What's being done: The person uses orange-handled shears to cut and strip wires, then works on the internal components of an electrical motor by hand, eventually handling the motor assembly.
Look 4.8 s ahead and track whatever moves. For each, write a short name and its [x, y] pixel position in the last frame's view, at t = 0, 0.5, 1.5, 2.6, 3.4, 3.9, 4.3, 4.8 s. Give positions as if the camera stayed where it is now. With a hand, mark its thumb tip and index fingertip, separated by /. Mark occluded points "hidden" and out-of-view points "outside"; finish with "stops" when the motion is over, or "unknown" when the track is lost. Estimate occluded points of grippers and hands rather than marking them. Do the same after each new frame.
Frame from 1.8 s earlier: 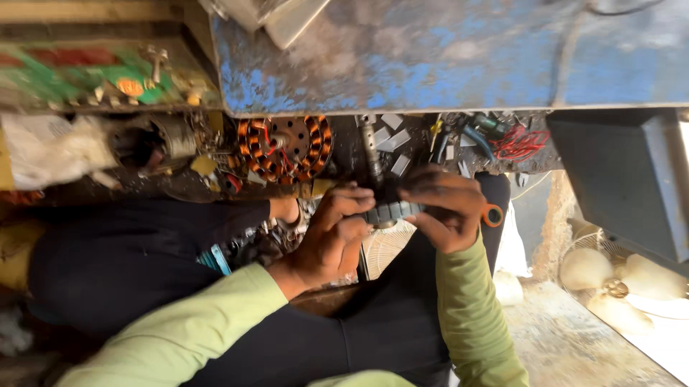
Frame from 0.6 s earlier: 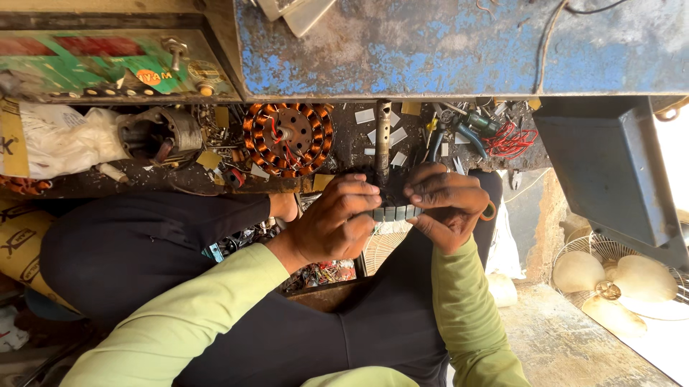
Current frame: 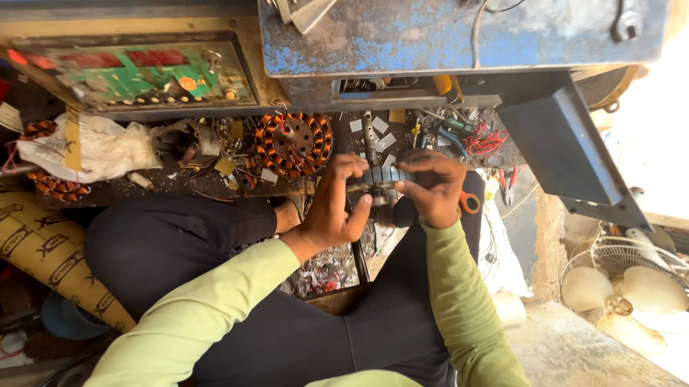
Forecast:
grey slotted stator core with shaft: [382, 176] [371, 178] [373, 159] stops
orange-handled scissors: [463, 196] [463, 196] [457, 180] [384, 282] [358, 308] [355, 310] [356, 302] [391, 291]
small tan insulation paper piece: [224, 167] hidden hidden [345, 355] [325, 313] [331, 316] stops
left hand: [367, 197]/[361, 177] [321, 181]/[316, 175] [231, 165]/[220, 164] [349, 350]/[340, 346] [324, 304]/[321, 294] [331, 308]/[328, 301] [331, 305]/[327, 299] [331, 307]/[325, 293]
right hand: [396, 188]/[404, 170] [394, 163]/[400, 148] [453, 203]/[463, 190] [361, 327]/[373, 305] [342, 356]/[342, 327] [341, 354]/[340, 322] [345, 338]/[352, 310] [379, 313]/[392, 290]

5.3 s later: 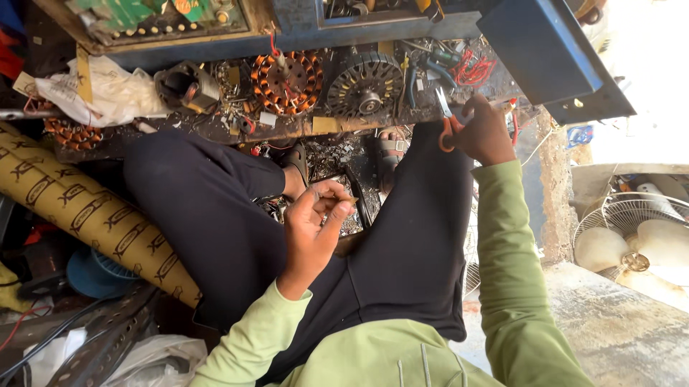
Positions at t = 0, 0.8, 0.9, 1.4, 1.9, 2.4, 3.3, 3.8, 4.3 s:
small tan insulation paper piece: [352, 201] [359, 172] [357, 176] [361, 180] [374, 105] [362, 76] [364, 87] hidden hidden
left hand: [347, 204]/[346, 197] [357, 178]/[357, 174] [356, 182]/[354, 181] [352, 182]/[348, 184] [351, 75]/[355, 59] [354, 74]/[357, 62] [361, 82]/[357, 65] [361, 80]/[353, 61] [360, 78]/[347, 48]
right hand: [446, 127]/[462, 117] [368, 171]/[367, 169] [367, 174]/[366, 174] [357, 188]/[360, 169] [370, 118]/[378, 108] [365, 82]/[374, 77] [370, 93]/[372, 87] [367, 88]/[371, 76] [364, 81]/[377, 69]

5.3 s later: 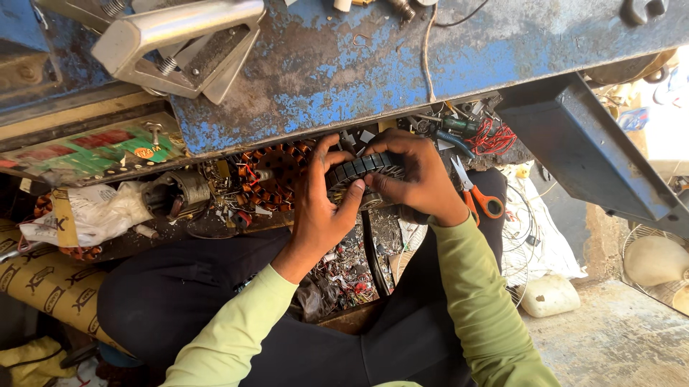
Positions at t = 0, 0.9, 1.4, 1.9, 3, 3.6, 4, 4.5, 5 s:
orange-handled scissors: [472, 191] [472, 191] [472, 191] [472, 191] [472, 191] [481, 198] [483, 189] [482, 182] [463, 221]
small tan insulation paper piece: hidden hidden hidden hidden hidden hidden hidden [202, 238] outside
left hand: [358, 182]/[333, 135] [358, 178]/[345, 148] [356, 178]/[341, 156] [353, 184]/[342, 151] [363, 175]/[346, 149] [219, 201]/[210, 187] [231, 160]/[237, 162] [225, 195]/[230, 192] [330, 338]/[329, 345]
right hand: [373, 182]/[366, 157] [365, 189]/[358, 151] [360, 191]/[356, 153] [371, 188]/[365, 153] [368, 185]/[366, 159] [474, 185]/[484, 179] [475, 215]/[487, 203] [473, 211]/[492, 191] [452, 263]/[464, 230]

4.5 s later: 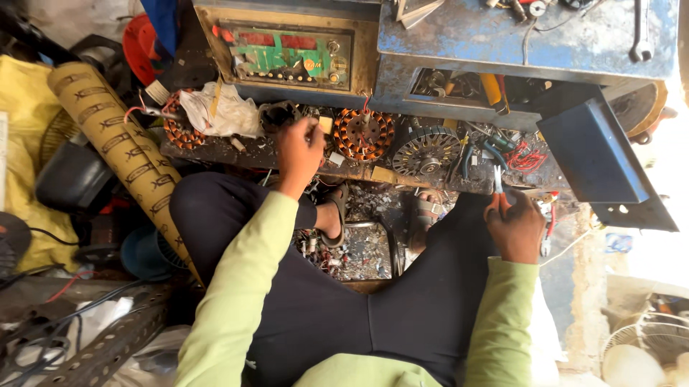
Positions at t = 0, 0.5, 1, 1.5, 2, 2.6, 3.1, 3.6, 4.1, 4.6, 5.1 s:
orange-handled scissors: [498, 196] [483, 211] [460, 219] [441, 214] [419, 242] [420, 240] [421, 241] [426, 239] [466, 222] [486, 196] [491, 187]
small tan insulation paper piece: [325, 125] [404, 204] [422, 226] [418, 215] [414, 205] [418, 206] [417, 212] [418, 210] [416, 217] [421, 211] [412, 211]
left hand: [322, 128]/[324, 129] [395, 212]/[397, 212] [410, 231]/[417, 228] [412, 212]/[417, 213] [412, 200]/[412, 204] [418, 204]/[415, 206] [418, 207]/[412, 213] [420, 207]/[415, 218] [417, 211]/[418, 213] [415, 211]/[413, 208] [404, 206]/[403, 212]
right hand: [491, 207]/[507, 196] [473, 229]/[487, 206] [436, 234]/[446, 213] [418, 222]/[432, 209] [414, 261]/[419, 234] [415, 261]/[415, 235] [420, 267]/[423, 236] [423, 261]/[421, 236] [460, 241]/[465, 225] [480, 208]/[494, 195] [422, 217]/[422, 213]

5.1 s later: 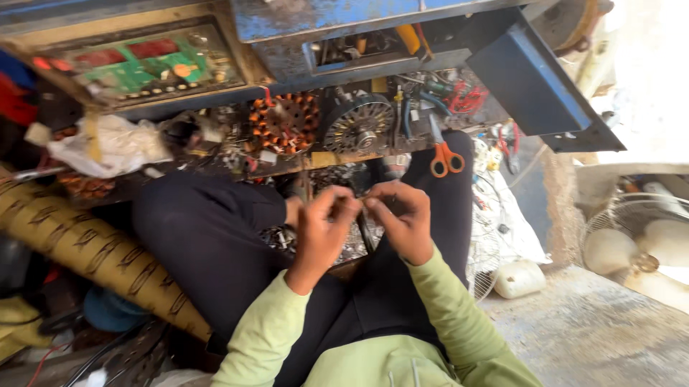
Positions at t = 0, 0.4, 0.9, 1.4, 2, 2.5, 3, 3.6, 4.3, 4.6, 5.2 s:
grey slotted stator core with shaft: [358, 125] [358, 125] [358, 125] [358, 125] [365, 114] [357, 117] [358, 115] [352, 117] [350, 118] [358, 110] [357, 109]
small tan insulation paper piece: [361, 201] [364, 202] [356, 205] [347, 209] [383, 113] hidden hidden hidden hidden hidden hidden
left hand: [352, 198]/[353, 203] [363, 208]/[361, 200] [355, 208]/[353, 204] [342, 205]/[341, 205] [361, 100]/[366, 89] [337, 109]/[335, 112] [339, 102]/[333, 93] [341, 107]/[343, 92] [349, 118]/[346, 86] [352, 120]/[346, 76] [354, 122]/[341, 75]
right hand: [373, 203]/[371, 201] [372, 199]/[372, 197] [363, 205]/[362, 206] [365, 216]/[367, 207] [385, 118]/[392, 110] [377, 114]/[386, 109] [360, 118]/[370, 113] [355, 120]/[363, 115] [365, 122]/[367, 108] stops

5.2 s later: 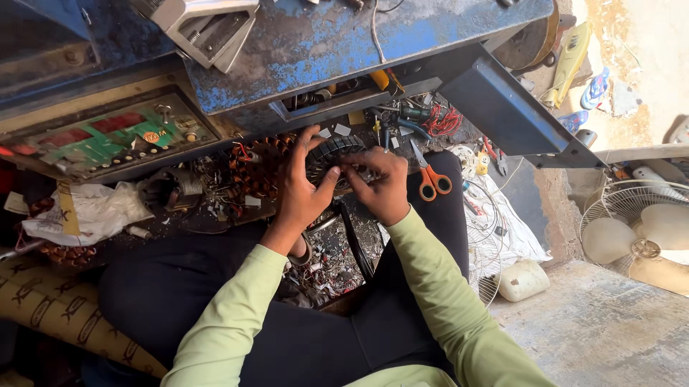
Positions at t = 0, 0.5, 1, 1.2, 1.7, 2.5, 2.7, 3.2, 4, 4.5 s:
small tan insulation paper piece: hidden [344, 168] [334, 183] [334, 185] [340, 179] [338, 171] hidden hidden hidden hidden
left hand: [334, 169]/[314, 126] [325, 163]/[317, 146] [333, 182]/[326, 188] [331, 182]/[330, 184] [334, 182]/[332, 175] [309, 157]/[311, 142] [310, 151]/[320, 135] [322, 157]/[329, 134] [331, 173]/[320, 132] [334, 171]/[321, 133]
right hand: [348, 169]/[345, 157] [356, 170]/[351, 162] [338, 196]/[337, 178] [336, 195]/[337, 179] [348, 186]/[349, 174] [338, 173]/[344, 167] [330, 171]/[338, 167] [337, 167]/[342, 164] [333, 173]/[331, 159] [341, 167]/[336, 157]

